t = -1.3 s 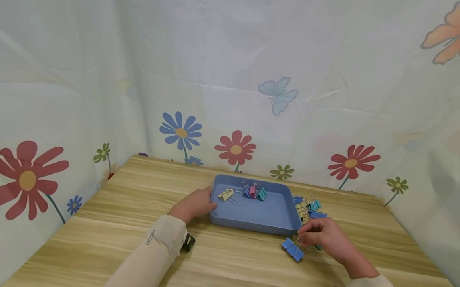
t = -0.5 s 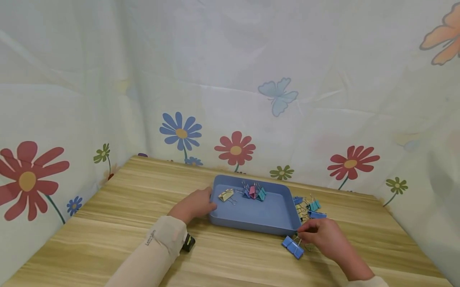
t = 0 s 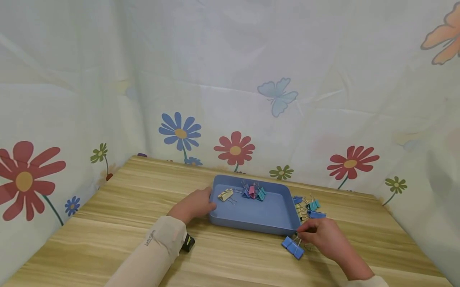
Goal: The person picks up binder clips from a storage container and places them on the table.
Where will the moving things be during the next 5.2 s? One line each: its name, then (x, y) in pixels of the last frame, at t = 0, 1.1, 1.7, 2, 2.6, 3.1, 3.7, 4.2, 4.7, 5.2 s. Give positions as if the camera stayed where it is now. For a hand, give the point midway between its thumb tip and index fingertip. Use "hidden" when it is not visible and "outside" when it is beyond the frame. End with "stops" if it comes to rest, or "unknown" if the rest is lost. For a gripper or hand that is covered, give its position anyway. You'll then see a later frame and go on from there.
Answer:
right hand: (299, 232) (299, 227) (294, 218) (286, 211) (280, 203) (275, 198) (266, 194) (258, 191) (253, 189) (248, 188)

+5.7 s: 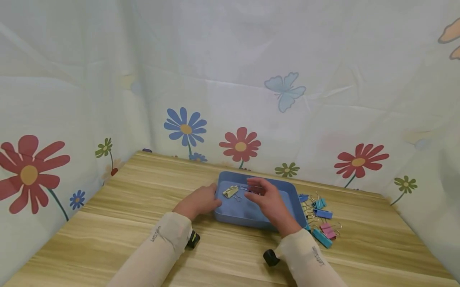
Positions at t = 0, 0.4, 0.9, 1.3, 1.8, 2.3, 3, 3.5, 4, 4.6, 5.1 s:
yellow binder clip: (231, 191) (231, 191) (231, 191) (231, 191) (231, 191) (228, 193) (224, 196) (224, 198) (230, 198) (240, 194) (250, 190)
right hand: (249, 185) (245, 184) (242, 184) (241, 184) (237, 183) (234, 186) (230, 192) (232, 194) (237, 192) (247, 192) (258, 189)

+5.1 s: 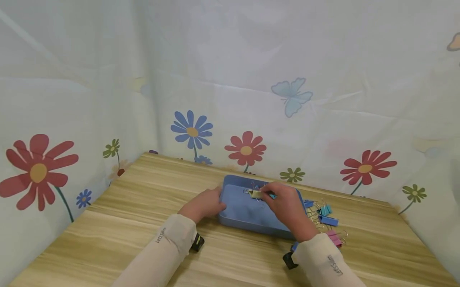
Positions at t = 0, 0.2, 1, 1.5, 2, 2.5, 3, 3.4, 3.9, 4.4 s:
yellow binder clip: (255, 194) (262, 192) (294, 188) (310, 189) (325, 195) (337, 202) (342, 212) (343, 216) (343, 217) (342, 222)
right hand: (263, 193) (270, 192) (303, 188) (320, 190) (334, 194) (346, 202) (349, 210) (349, 215) (349, 213) (346, 216)

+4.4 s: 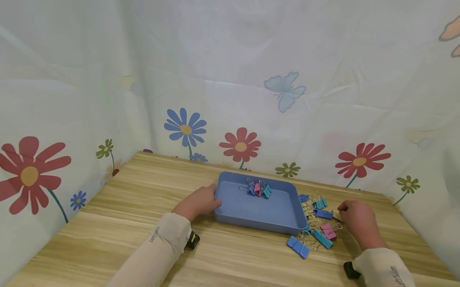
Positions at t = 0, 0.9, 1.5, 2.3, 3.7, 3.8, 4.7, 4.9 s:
right hand: (340, 209) (338, 211) (338, 210) (323, 195) (305, 177) (305, 176) (300, 172) (298, 172)

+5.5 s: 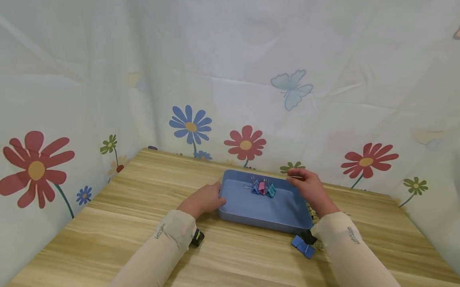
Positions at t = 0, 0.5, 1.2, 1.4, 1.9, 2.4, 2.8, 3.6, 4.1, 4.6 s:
right hand: (289, 173) (284, 172) (278, 172) (275, 173) (269, 177) (268, 181) (271, 183) (271, 175) (271, 173) (277, 176)

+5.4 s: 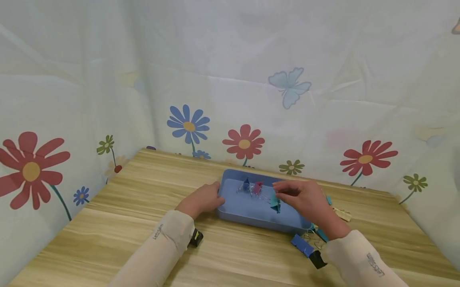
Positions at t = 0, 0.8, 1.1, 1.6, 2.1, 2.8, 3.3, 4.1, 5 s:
teal binder clip: (275, 203) (275, 235) (276, 242) (279, 245) stops
right hand: (277, 191) (276, 223) (275, 229) (276, 233) (276, 235) (275, 233) (276, 219) (270, 198) (258, 188)

